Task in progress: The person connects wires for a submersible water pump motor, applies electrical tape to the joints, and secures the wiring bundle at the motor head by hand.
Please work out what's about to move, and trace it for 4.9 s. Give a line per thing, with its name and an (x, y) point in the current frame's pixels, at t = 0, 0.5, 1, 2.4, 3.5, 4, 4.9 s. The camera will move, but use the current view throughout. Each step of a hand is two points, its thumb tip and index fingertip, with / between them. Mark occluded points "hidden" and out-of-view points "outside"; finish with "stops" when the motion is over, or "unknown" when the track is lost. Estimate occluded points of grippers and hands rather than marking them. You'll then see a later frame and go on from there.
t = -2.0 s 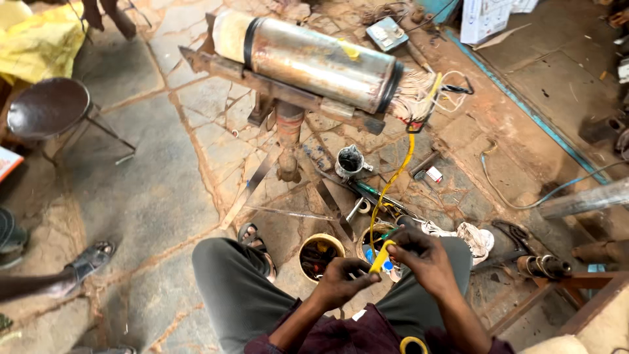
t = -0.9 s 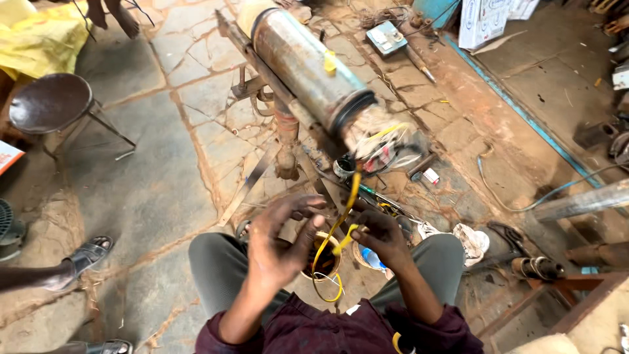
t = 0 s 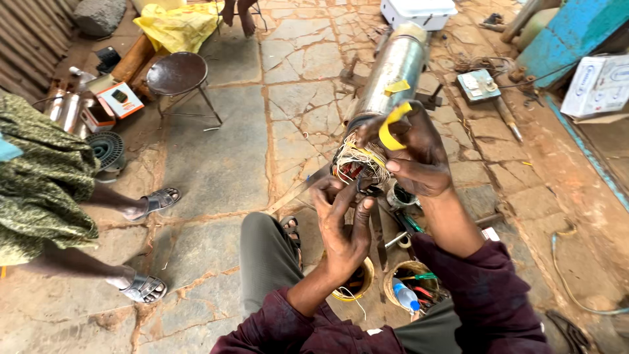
strip of yellow electrical tape: (389, 126) (366, 116) (365, 113) (300, 181) (291, 166) (294, 163) (310, 168)
left hand: (373, 200)/(364, 181) (368, 198)/(370, 187) (348, 187)/(337, 176) (334, 186)/(319, 164) (328, 183)/(326, 183) (329, 179)/(321, 179) (330, 175)/(323, 168)
right hand: (392, 162)/(396, 104) (366, 143)/(390, 99) (374, 149)/(382, 96) (340, 195)/(281, 167) (316, 175)/(276, 147) (310, 165)/(280, 145) (331, 164)/(273, 133)

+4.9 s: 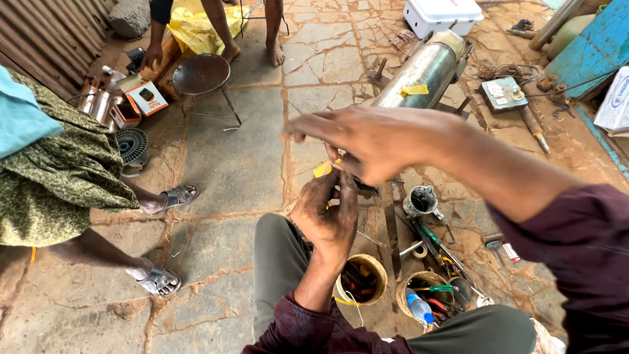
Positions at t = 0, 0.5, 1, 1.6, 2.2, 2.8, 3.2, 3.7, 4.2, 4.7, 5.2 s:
strip of yellow electrical tape: (325, 168) (361, 161) (362, 171) (350, 193) (369, 176) (373, 167) (368, 159) (352, 155) (344, 155) stops
left hand: (345, 176)/(338, 169) (359, 178)/(364, 169) (363, 184)/(370, 173) (347, 205)/(350, 193) (360, 183)/(366, 175) (356, 183)/(368, 175) (352, 173)/(361, 166) (368, 177)/(367, 171) (357, 178)/(364, 178) (360, 173)/(364, 172) (362, 175)/(366, 174)
right hand: (346, 165)/(289, 132) (354, 157)/(318, 140) (359, 157)/(340, 143) (366, 202)/(356, 182) (379, 192)/(378, 167) (390, 168)/(372, 154) (383, 159)/(349, 136) (367, 147)/(353, 136) (347, 143)/(341, 138) (341, 142)/(333, 139) (342, 139)/(334, 137)

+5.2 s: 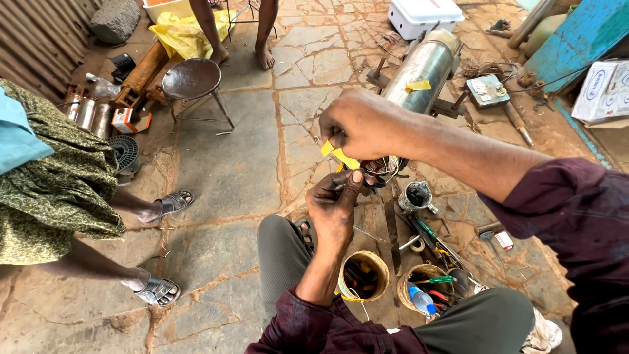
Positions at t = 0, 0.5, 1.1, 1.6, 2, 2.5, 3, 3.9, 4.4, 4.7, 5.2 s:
strip of yellow electrical tape: (339, 155) (328, 146) (346, 147) (362, 177) (374, 173) (360, 161) (344, 160) (361, 171) (371, 182) (376, 179) (367, 161)
left hand: (359, 176)/(362, 175) (350, 165)/(340, 158) (352, 163)/(352, 153) (348, 177)/(355, 172) (352, 178)/(357, 172) (354, 180)/(353, 172) (353, 181)/(349, 173) (351, 175)/(360, 171) (352, 180)/(361, 179) (357, 179)/(360, 173) (351, 179)/(350, 171)
right hand: (338, 141)/(330, 139) (328, 135)/(320, 124) (347, 149)/(317, 134) (367, 175)/(334, 146) (373, 171)/(351, 170) (365, 161)/(350, 149) (347, 153)/(331, 152) (373, 162)/(332, 154) (382, 182)/(360, 169) (394, 176)/(375, 169) (373, 161)/(364, 151)

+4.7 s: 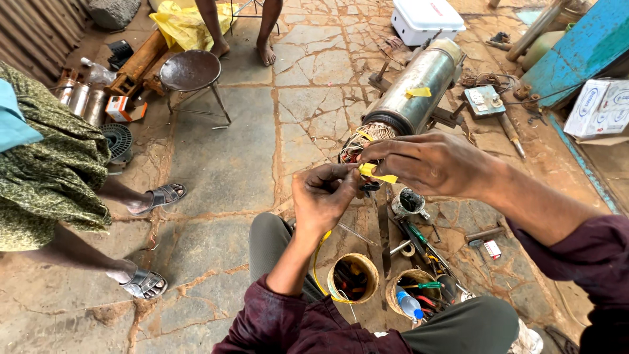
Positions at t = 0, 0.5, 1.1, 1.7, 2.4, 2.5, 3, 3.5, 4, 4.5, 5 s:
strip of yellow electrical tape: (375, 173) (368, 155) (342, 142) (361, 164) (361, 145) (357, 149) (358, 150) (368, 168) (372, 150) stops
left hand: (356, 173)/(359, 167) (350, 173)/(350, 165) (356, 160)/(347, 148) (354, 163)/(361, 163) (354, 163)/(356, 160) (354, 163)/(354, 158) (354, 157)/(350, 151) (359, 161)/(359, 173) (357, 160)/(358, 157) (365, 166)/(359, 163) (365, 163)/(360, 168)
right hand: (393, 171)/(375, 163) (373, 155)/(364, 144) (343, 148)/(337, 141) (369, 160)/(355, 145) (365, 132)/(363, 129) (359, 136)/(356, 131) (353, 137)/(331, 117) (377, 161)/(363, 157) (385, 146)/(379, 142) (366, 146)/(368, 140) (379, 158)/(368, 129)

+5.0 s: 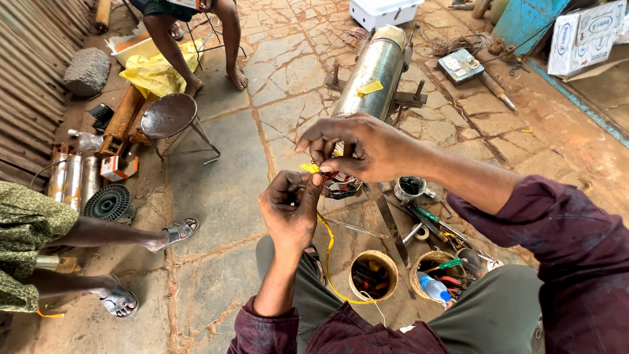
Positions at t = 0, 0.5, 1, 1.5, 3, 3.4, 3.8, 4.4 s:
strip of yellow electrical tape: (311, 168) (314, 168) (311, 164) (310, 166) (315, 166) (329, 172) stops
left hand: (318, 178)/(315, 183) (321, 179)/(316, 185) (319, 177)/(316, 179) (320, 174)/(310, 169) (316, 176)/(306, 164) (319, 177)/(321, 170) (319, 175)/(327, 168) (320, 176)/(324, 173)
right hand: (321, 174)/(302, 149) (328, 158)/(307, 136) (312, 165)/(313, 154) (319, 157)/(312, 156) (318, 156)/(318, 152) (333, 177)/(300, 150) (333, 173)/(321, 152) (337, 169)/(331, 161)

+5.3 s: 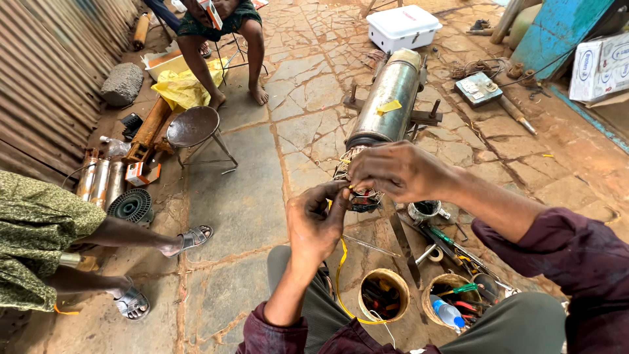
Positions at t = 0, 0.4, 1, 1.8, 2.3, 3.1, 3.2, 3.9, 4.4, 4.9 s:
steel cylindrical pump motor: (389, 101) (389, 101) (389, 101) (389, 101) (389, 101) (389, 101) (382, 104) (388, 110) (381, 114) (401, 113)
strip of yellow electrical tape: (352, 187) (341, 195) (351, 191) (343, 189) (341, 199) (359, 189) (363, 188) (343, 199) (385, 206) (427, 210)
left hand: (346, 191)/(346, 185) (343, 196)/(337, 191) (346, 199)/(340, 194) (339, 200)/(336, 195) (347, 202)/(344, 199) (359, 196)/(365, 198) (361, 197)/(368, 197) (324, 195)/(333, 196) (373, 223)/(370, 190) (396, 215)/(396, 170)
right hand: (359, 187)/(354, 180) (344, 184)/(344, 180) (367, 198)/(340, 184) (354, 190)/(343, 180) (350, 199)/(351, 195) (372, 186)/(366, 160) (375, 198)/(364, 164) (381, 192)/(355, 161) (388, 218)/(380, 192) (425, 215)/(436, 177)

